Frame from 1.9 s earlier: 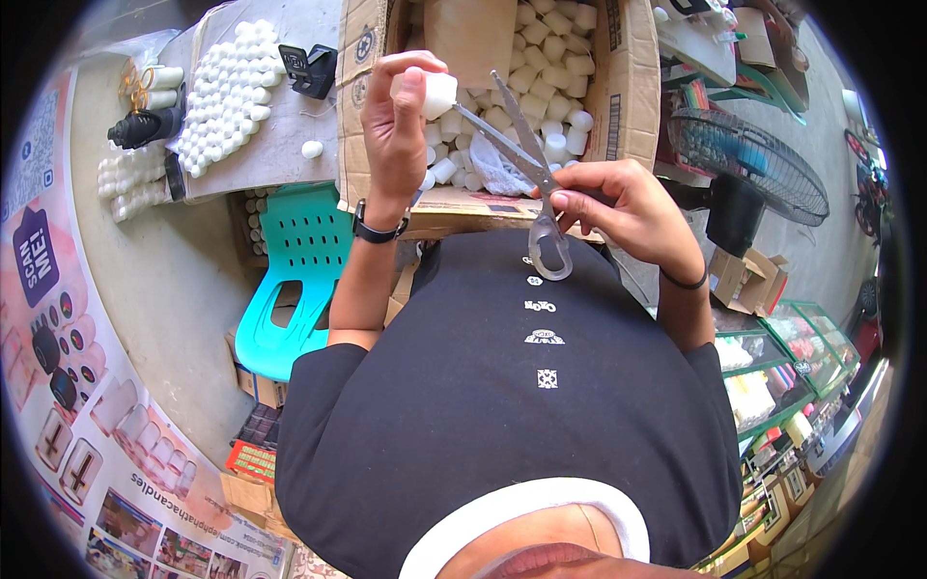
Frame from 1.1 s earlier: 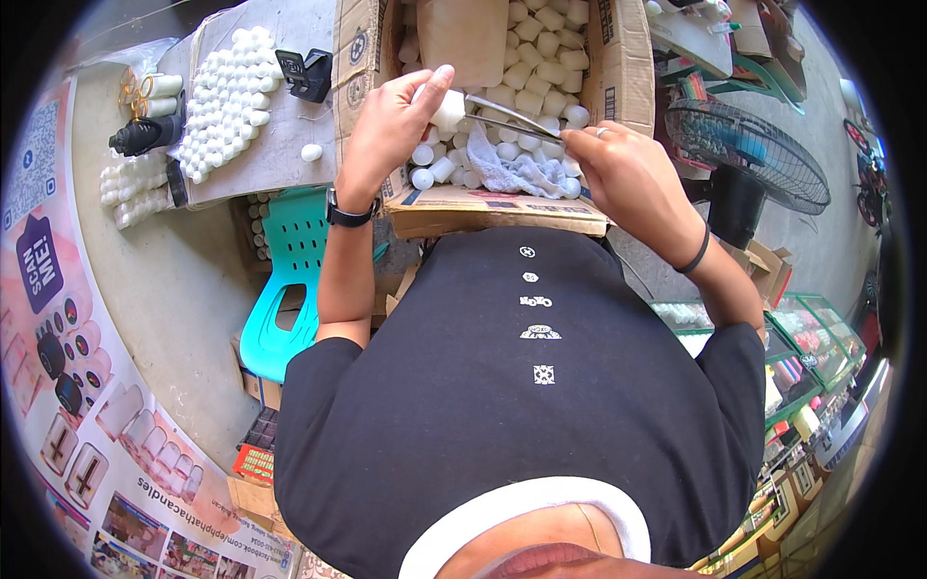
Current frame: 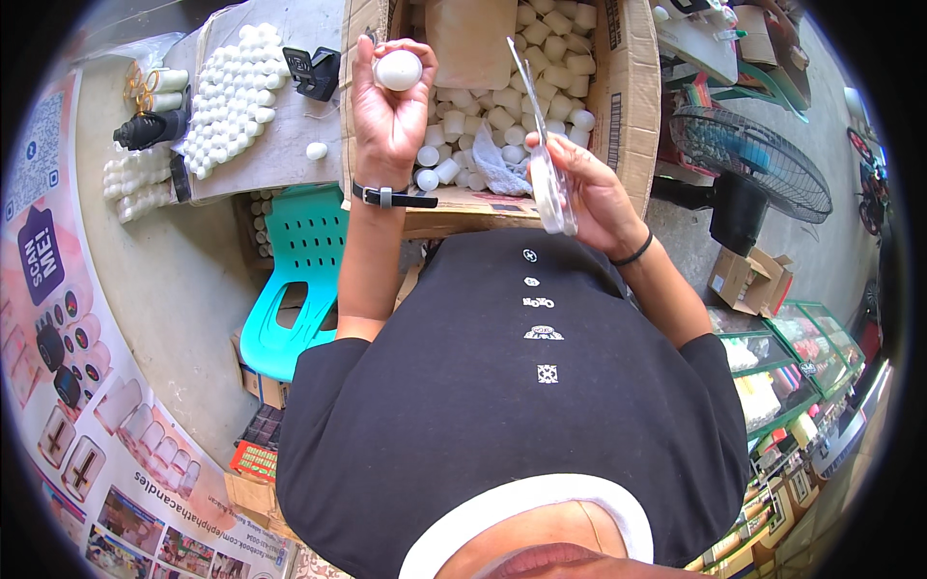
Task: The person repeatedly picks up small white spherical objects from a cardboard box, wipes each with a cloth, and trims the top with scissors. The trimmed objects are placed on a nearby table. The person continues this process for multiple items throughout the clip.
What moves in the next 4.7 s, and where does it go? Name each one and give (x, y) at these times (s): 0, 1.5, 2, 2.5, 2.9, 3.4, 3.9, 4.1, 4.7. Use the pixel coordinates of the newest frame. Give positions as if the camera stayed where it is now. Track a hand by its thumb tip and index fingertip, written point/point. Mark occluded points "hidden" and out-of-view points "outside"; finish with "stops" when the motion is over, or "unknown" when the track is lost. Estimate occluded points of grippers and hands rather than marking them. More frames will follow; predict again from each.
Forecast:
scissors with clear handles: (543, 145) (525, 106) (525, 106) (525, 106) (525, 106) hidden hidden hidden hidden
white wiping cloth: (500, 164) (491, 175) (458, 157) (446, 148) (491, 137) (528, 132) (518, 127) (522, 128) (503, 98)
small white candle: (398, 69) (295, 149) stops
small white candle: hidden hidden hidden (425, 148) (464, 99) (484, 124) (483, 129) hidden hidden
left hand: (356, 45)/(373, 52) (303, 141)/(286, 144) (245, 143)/(234, 146) (348, 125)/(360, 119) (453, 105)/(459, 120) (433, 92)/(485, 122) (476, 108)/(495, 98) (463, 112)/(519, 121) (509, 103)/(494, 79)
right hand: (556, 145)/(524, 144) (487, 158)/(491, 147) (439, 181)/(415, 172) (446, 164)/(426, 126) (483, 144)/(474, 111) (578, 84)/(532, 79) (589, 73)/(530, 106) (611, 53)/(549, 96) (579, 75)/(521, 106)

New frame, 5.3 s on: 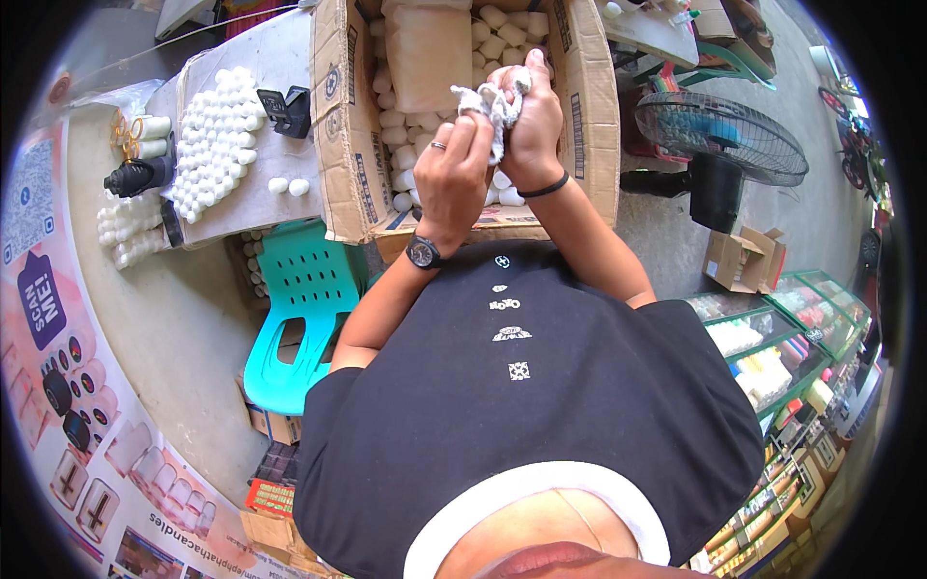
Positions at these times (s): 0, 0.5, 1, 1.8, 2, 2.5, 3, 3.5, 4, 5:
scissors with clear handles: hidden hidden hidden hidden hidden (508, 89) (487, 122) (493, 159) (491, 190) (486, 154)
white wiping cloth: (492, 109) (502, 125) (509, 109) (476, 149) (491, 136) (496, 148) (505, 149) (520, 173) (542, 227) (598, 138)
small white candle: hidden (471, 103) (435, 119) (441, 149) (443, 158) (433, 162) (373, 142) (388, 126) (379, 125) (420, 149)
left hand: (488, 144)/(486, 121) (468, 129)/(439, 91) (460, 137)/(452, 106) (484, 155)/(473, 158) (484, 153)/(462, 152) (481, 147)/(449, 140) (352, 158)/(369, 124) (354, 133)/(379, 99) (335, 129)/(369, 73) (429, 105)/(404, 142)
right hand: (543, 55)/(517, 97) (539, 49)/(502, 68) (568, 68)/(490, 68) (540, 82)/(490, 139) (523, 67)/(493, 108) (489, 105)/(513, 101) (484, 110)/(482, 116) (483, 161)/(498, 164) (475, 183)/(478, 196) (506, 156)/(512, 155)

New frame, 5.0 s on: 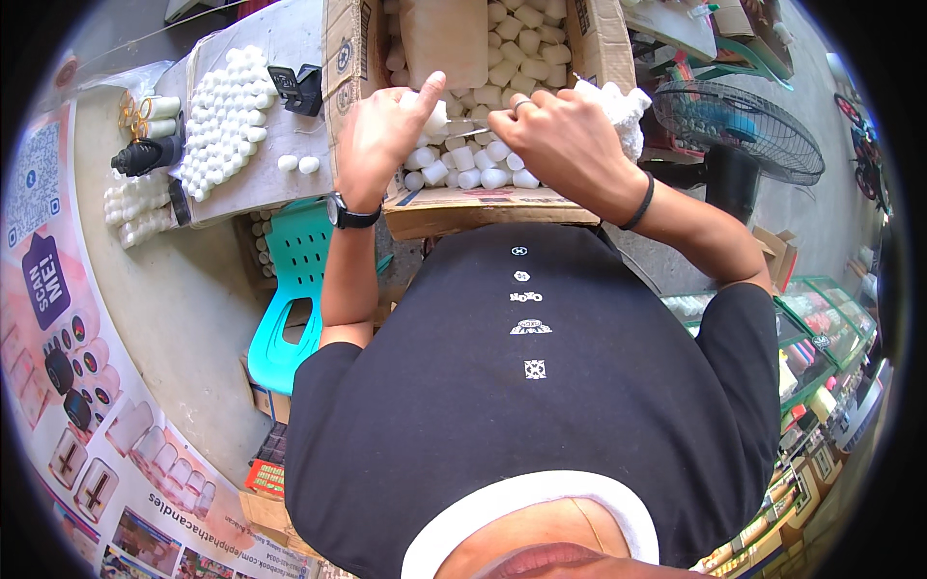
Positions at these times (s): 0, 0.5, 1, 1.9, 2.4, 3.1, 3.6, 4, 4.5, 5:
scissors with clear handles: (500, 129) (519, 133) (489, 135) (477, 95) (493, 98) (505, 106) (521, 106) (521, 106) hidden hidden
white wiping cloth: (616, 116) (579, 159) (555, 182) (546, 161) (546, 146) (542, 155) (532, 146) (535, 135) (557, 125) (528, 85)
small white candle: (432, 120) (422, 81) (380, 74) (243, 141) (312, 165) stops
small white candle: hidden hidden hidden hidden hidden hidden hidden hidden (475, 115) (496, 112)
left hand: (442, 77)/(415, 116) (425, 88)/(425, 55) (322, 45)/(340, 48) (227, 138)/(245, 128) (324, 159)/(314, 166) (351, 64)/(341, 56) (449, 162)/(447, 159) (446, 169)/(442, 165) (477, 134)/(461, 107) (511, 129)/(505, 87)
right hand: (520, 130)/(527, 129) (496, 126)/(501, 133) (475, 112)/(472, 136) (519, 83)/(512, 94) (517, 89)/(513, 97) (509, 110)/(523, 119) (541, 131)/(550, 111) (562, 154)/(540, 110) (583, 121)/(553, 106) (539, 98)/(513, 61)

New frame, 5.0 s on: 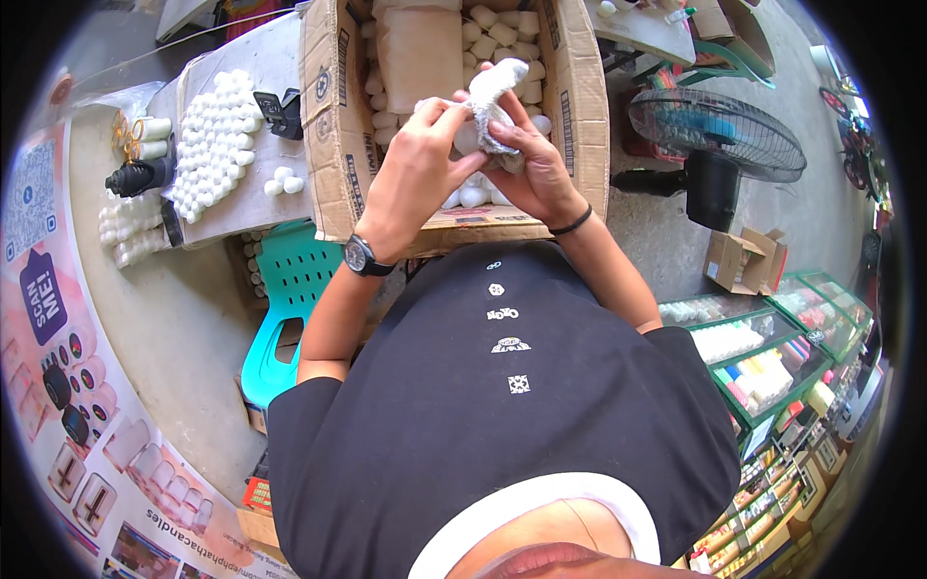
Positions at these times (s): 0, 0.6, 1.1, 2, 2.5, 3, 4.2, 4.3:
white wiping cloth: (495, 107) (457, 121) (495, 123) (486, 139) (515, 123) (515, 112) (503, 110) (501, 110)
small white candle: (465, 136) (495, 125) (482, 131) (452, 147) (475, 136) hidden (511, 125) (512, 129)
left hand: (480, 151)/(472, 110) (442, 143)/(443, 122) (468, 167)/(489, 124) (476, 177)/(475, 147) (512, 136)/(492, 101) (508, 118)/(492, 82) (509, 149)/(500, 91) (513, 155)/(502, 96)
right hand: (505, 119)/(482, 84) (523, 97)/(485, 92) (519, 110)/(483, 106) (525, 93)/(478, 92) (521, 105)/(482, 104) (519, 99)/(484, 91) (549, 84)/(496, 74) (550, 88)/(502, 74)

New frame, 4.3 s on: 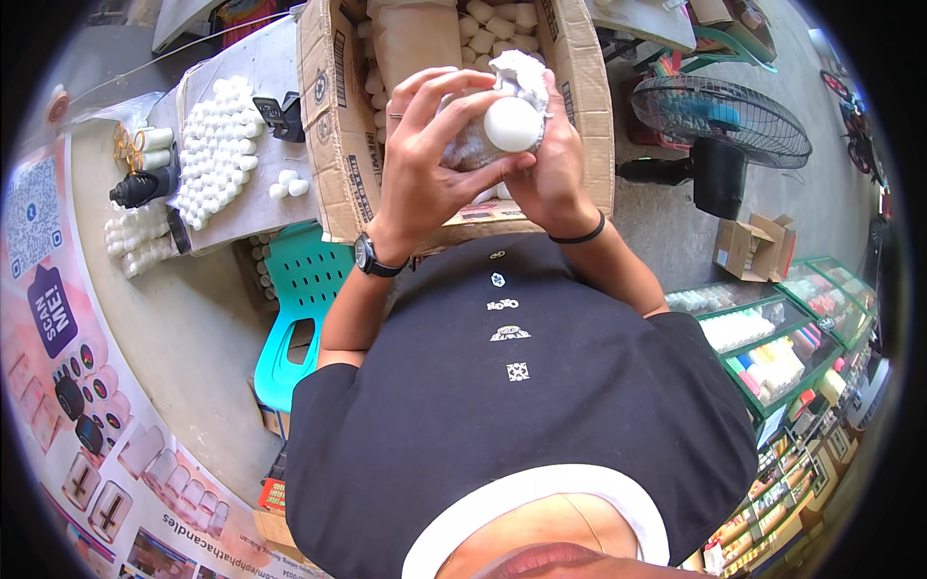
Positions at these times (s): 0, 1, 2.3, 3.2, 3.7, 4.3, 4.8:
scissors with clear handles: hidden hidden hidden (485, 129) (503, 98) (477, 104) (478, 114)
white wiping cloth: (500, 104) (510, 96) (501, 82) (473, 184) stops
small white candle: (511, 123) (490, 121) (474, 132) (379, 140) (389, 137) (386, 110) (408, 124)
left hand: (514, 150)/(499, 90) (494, 134)/(482, 104) (490, 146)/(470, 113) (410, 147)/(369, 126) (370, 144)/(385, 118) (355, 112)/(393, 100) (376, 111)/(417, 108)
right hand: (547, 80)/(498, 69) (552, 78)/(483, 95) (490, 90)/(495, 123) (474, 149)/(506, 138) (493, 118)/(505, 118) (480, 77)/(466, 85) (477, 93)/(465, 105)

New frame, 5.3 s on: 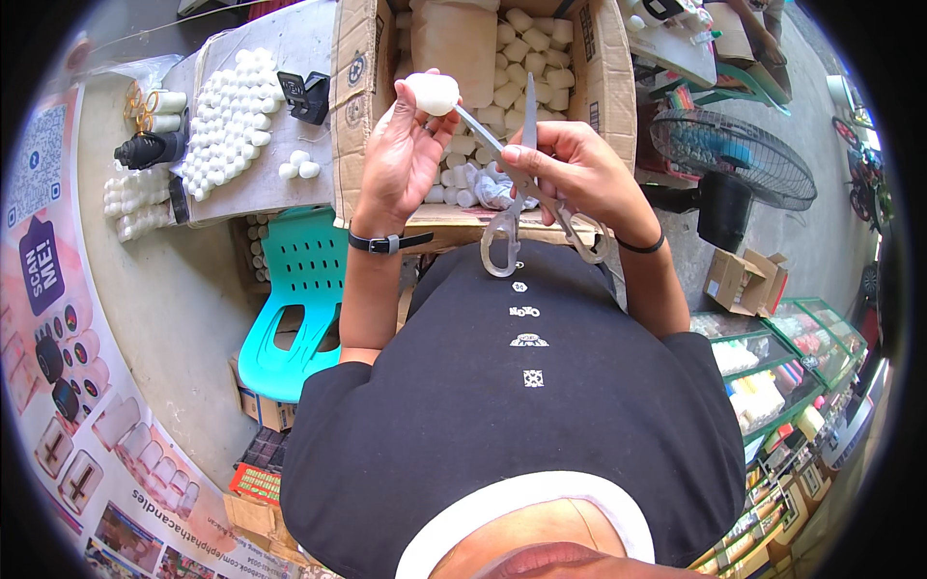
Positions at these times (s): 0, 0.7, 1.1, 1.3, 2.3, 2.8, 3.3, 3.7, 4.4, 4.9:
scissors with clear handles: (524, 177) (531, 181) (514, 137) (522, 149) (536, 89) (536, 121) (536, 121) (536, 121) hidden hidden
white wiping cloth: (494, 185) (494, 185) (494, 185) (494, 185) (494, 185) (483, 187) (497, 114) (466, 146) (450, 118) (489, 142)
small white candle: (432, 94) (433, 96) (433, 102) (432, 101) (396, 74) (396, 77) (458, 134) (372, 122) (280, 191) (301, 183)
left hand: (393, 87)/(433, 77) (410, 88)/(428, 74) (437, 86)/(434, 90) (420, 90)/(433, 76) (357, 67)/(389, 56) (348, 75)/(407, 75) (441, 105)/(457, 127) (326, 114)/(380, 100) (290, 184)/(273, 189) (314, 183)/(282, 192)
right hand: (509, 150)/(509, 168) (514, 162)/(518, 169) (534, 147)/(537, 144) (512, 149)/(526, 148) (538, 109)/(549, 98) (495, 188)/(506, 187) (487, 82)/(493, 93) (487, 163)/(501, 146) (547, 107)/(549, 101) (576, 107)/(560, 106)

